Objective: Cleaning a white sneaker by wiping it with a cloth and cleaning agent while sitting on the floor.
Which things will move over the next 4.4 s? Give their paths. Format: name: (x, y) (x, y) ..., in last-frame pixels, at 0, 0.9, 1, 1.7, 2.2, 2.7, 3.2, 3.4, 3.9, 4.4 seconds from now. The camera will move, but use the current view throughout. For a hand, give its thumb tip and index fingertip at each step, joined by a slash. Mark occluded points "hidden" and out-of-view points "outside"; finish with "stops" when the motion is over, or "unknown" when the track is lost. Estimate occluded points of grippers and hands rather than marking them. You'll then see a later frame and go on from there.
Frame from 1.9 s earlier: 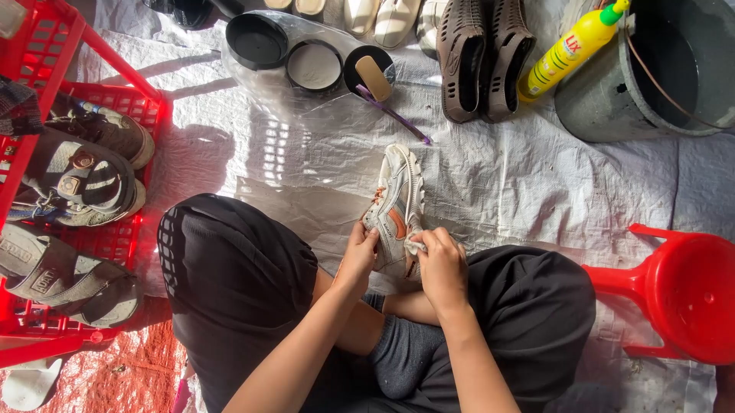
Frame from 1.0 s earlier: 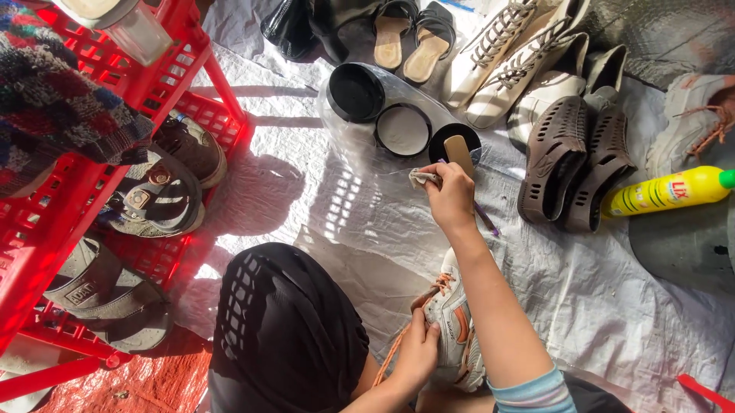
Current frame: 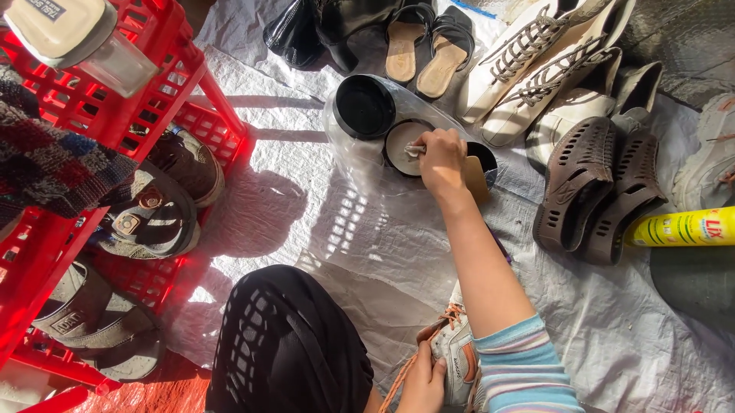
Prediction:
white sneaker with orange laces: (459, 353) (449, 352) (453, 349) (450, 348) (469, 339) (462, 324) (461, 345) (459, 349) (458, 337) (483, 384)
small white cleaning cloth: (415, 149) (411, 137) (403, 156) (405, 156) (483, 184) (558, 374) outside outside outside outside
left hand: (441, 360)/(439, 351) (438, 356)/(435, 349) (441, 356)/(437, 347) (437, 356)/(434, 349) (439, 353)/(438, 344) (451, 347)/(434, 359) (448, 360)/(430, 378) (443, 349)/(439, 367) (426, 341)/(436, 337) (435, 374)/(466, 360)
right hand: (424, 152)/(415, 148) (418, 143)/(412, 136) (420, 153)/(401, 158) (416, 150)/(405, 153) (489, 193)/(489, 171) (559, 381)/(570, 354) outside outside outside outside

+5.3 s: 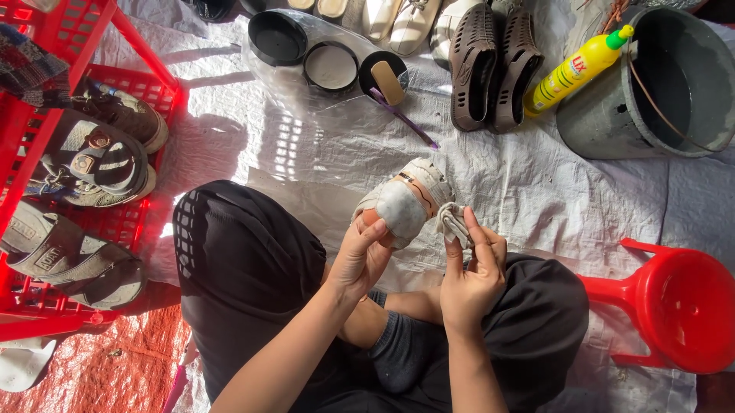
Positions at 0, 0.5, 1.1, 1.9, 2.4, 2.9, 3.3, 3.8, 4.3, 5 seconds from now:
white sneaker with orange laces: (403, 203) (413, 213) (401, 203) (383, 193) (378, 195) (382, 194) (383, 195) (385, 195) (384, 197) (375, 190)
small white cleaning cloth: (452, 223) (453, 221) (433, 216) (416, 227) (409, 194) (418, 204) (419, 207) (421, 217) (420, 215) (411, 220)
left hand: (390, 216)/(391, 210) (401, 225)/(401, 223) (376, 215)/(383, 203) (352, 206)/(356, 208) (347, 202)/(362, 195) (351, 205)/(363, 194) (352, 207)/(362, 198) (356, 211)/(362, 207) (353, 203)/(366, 199) (337, 202)/(358, 197)
right hand: (451, 233)/(472, 214) (447, 222)/(460, 209) (429, 220)/(435, 204) (415, 230)/(418, 219) (409, 192)/(412, 186) (419, 203)/(428, 195) (419, 204)/(424, 198) (420, 213)/(425, 207) (418, 210)/(420, 203) (408, 216)/(410, 208)

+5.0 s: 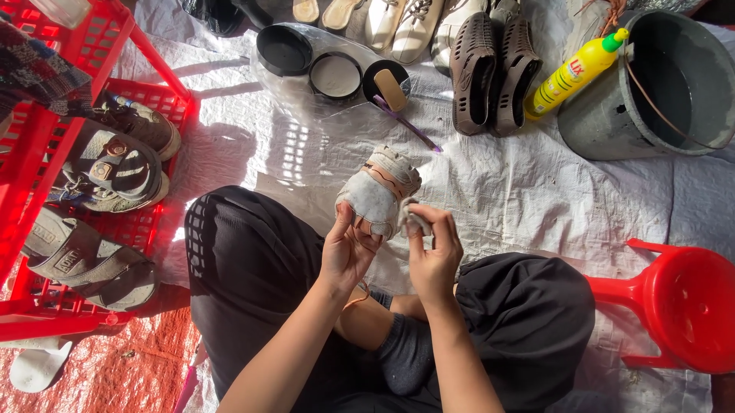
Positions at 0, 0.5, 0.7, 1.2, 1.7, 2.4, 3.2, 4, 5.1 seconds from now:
white sneaker with orange laces: (379, 192) (384, 193) (394, 194) (413, 207) (414, 206) (411, 206) (395, 201) (404, 203) (411, 206)
small white cleaning cloth: (413, 218) (444, 220) (462, 218) (467, 216) (449, 218) (452, 207) (475, 244) (452, 244) (430, 247)
left hand: (343, 203)/(363, 198) (347, 197)/(371, 193) (364, 205)/(373, 203) (405, 227)/(401, 222) (400, 225)/(398, 214) (400, 224)/(396, 219) (410, 251)/(401, 245) (405, 253)/(390, 251) (413, 253)/(399, 247)
right hand: (410, 215)/(413, 206) (441, 218)/(446, 210) (459, 216)/(467, 210) (463, 212)/(467, 203) (447, 221)/(445, 211) (454, 210)/(450, 196) (470, 248)/(485, 236) (449, 243)/(460, 236) (424, 253)/(432, 243)

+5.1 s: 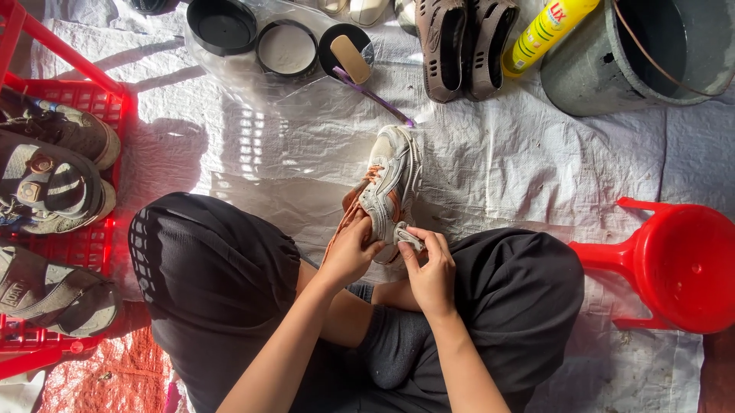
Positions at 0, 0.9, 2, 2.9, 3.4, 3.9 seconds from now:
white sneaker with orange laces: (388, 189) (382, 194) (372, 185) (374, 191) (374, 191) (377, 200)
small white cleaning cloth: (408, 236) (400, 214) (477, 205) (487, 215) (490, 211) (414, 241)
left hand: (390, 244)/(376, 238) (370, 222)/(369, 214) (412, 241)/(406, 232) (443, 211)/(445, 210) (423, 248)/(420, 233) (358, 217)/(354, 234)
right hand: (401, 243)/(409, 231) (398, 213)/(397, 208) (485, 199)/(488, 197) (494, 209)/(499, 207) (497, 210)/(502, 207) (413, 236)/(416, 227)

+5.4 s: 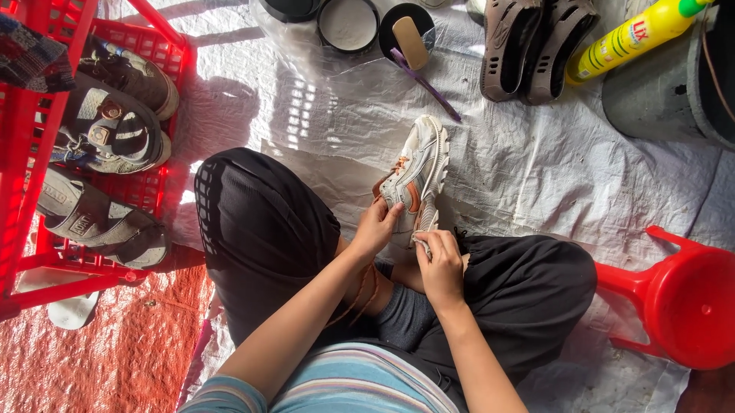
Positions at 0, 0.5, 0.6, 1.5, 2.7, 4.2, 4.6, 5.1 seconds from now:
small white cleaning cloth: (424, 245) (421, 245) (421, 236) (426, 208) (422, 221) (424, 221) (424, 221) (447, 228)
left hand: (399, 205)/(399, 210) (401, 204)/(401, 209) (399, 204)/(400, 209) (400, 201)/(396, 213) (407, 207)/(397, 213) (408, 204)/(398, 209) (409, 205)/(400, 206) (419, 217)/(408, 217)
right hand: (416, 242)/(416, 237) (416, 243)/(415, 239) (418, 232)/(418, 230) (428, 203)/(424, 201) (415, 222)/(424, 210) (666, 254)/(623, 217) (425, 229)/(442, 201) (438, 225)/(443, 218)

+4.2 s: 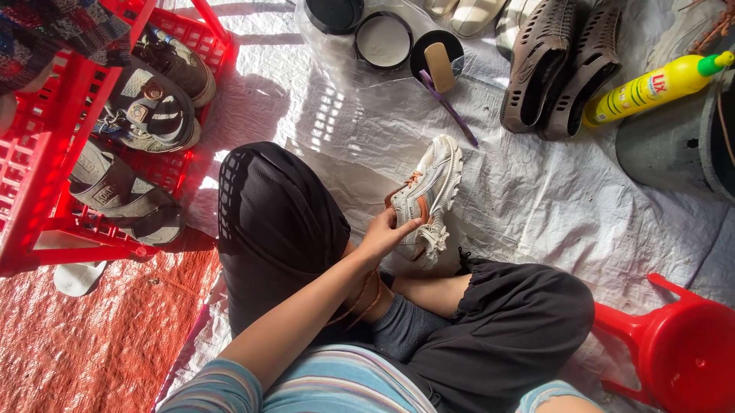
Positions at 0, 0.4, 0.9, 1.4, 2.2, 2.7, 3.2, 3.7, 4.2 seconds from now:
small white cleaning cloth: (433, 239) (433, 239) (455, 248) (435, 239) (449, 208) (430, 237) (431, 226) (430, 206) (428, 243)
left hand: (420, 220)/(409, 223) (421, 221)/(411, 221) (430, 233)/(419, 232) (422, 235)/(418, 220) (419, 234)/(418, 207) (419, 235)/(418, 205) (420, 236)/(418, 204) (422, 234)/(420, 218) (421, 235)/(420, 220)
right hand: (675, 281)/(637, 245) (434, 245)/(454, 221) (446, 244)/(452, 238) (432, 238)/(434, 232) (446, 207)/(445, 202) (430, 240)/(428, 233) (429, 228)/(427, 222) (428, 207)/(425, 203) (427, 247)/(426, 241)

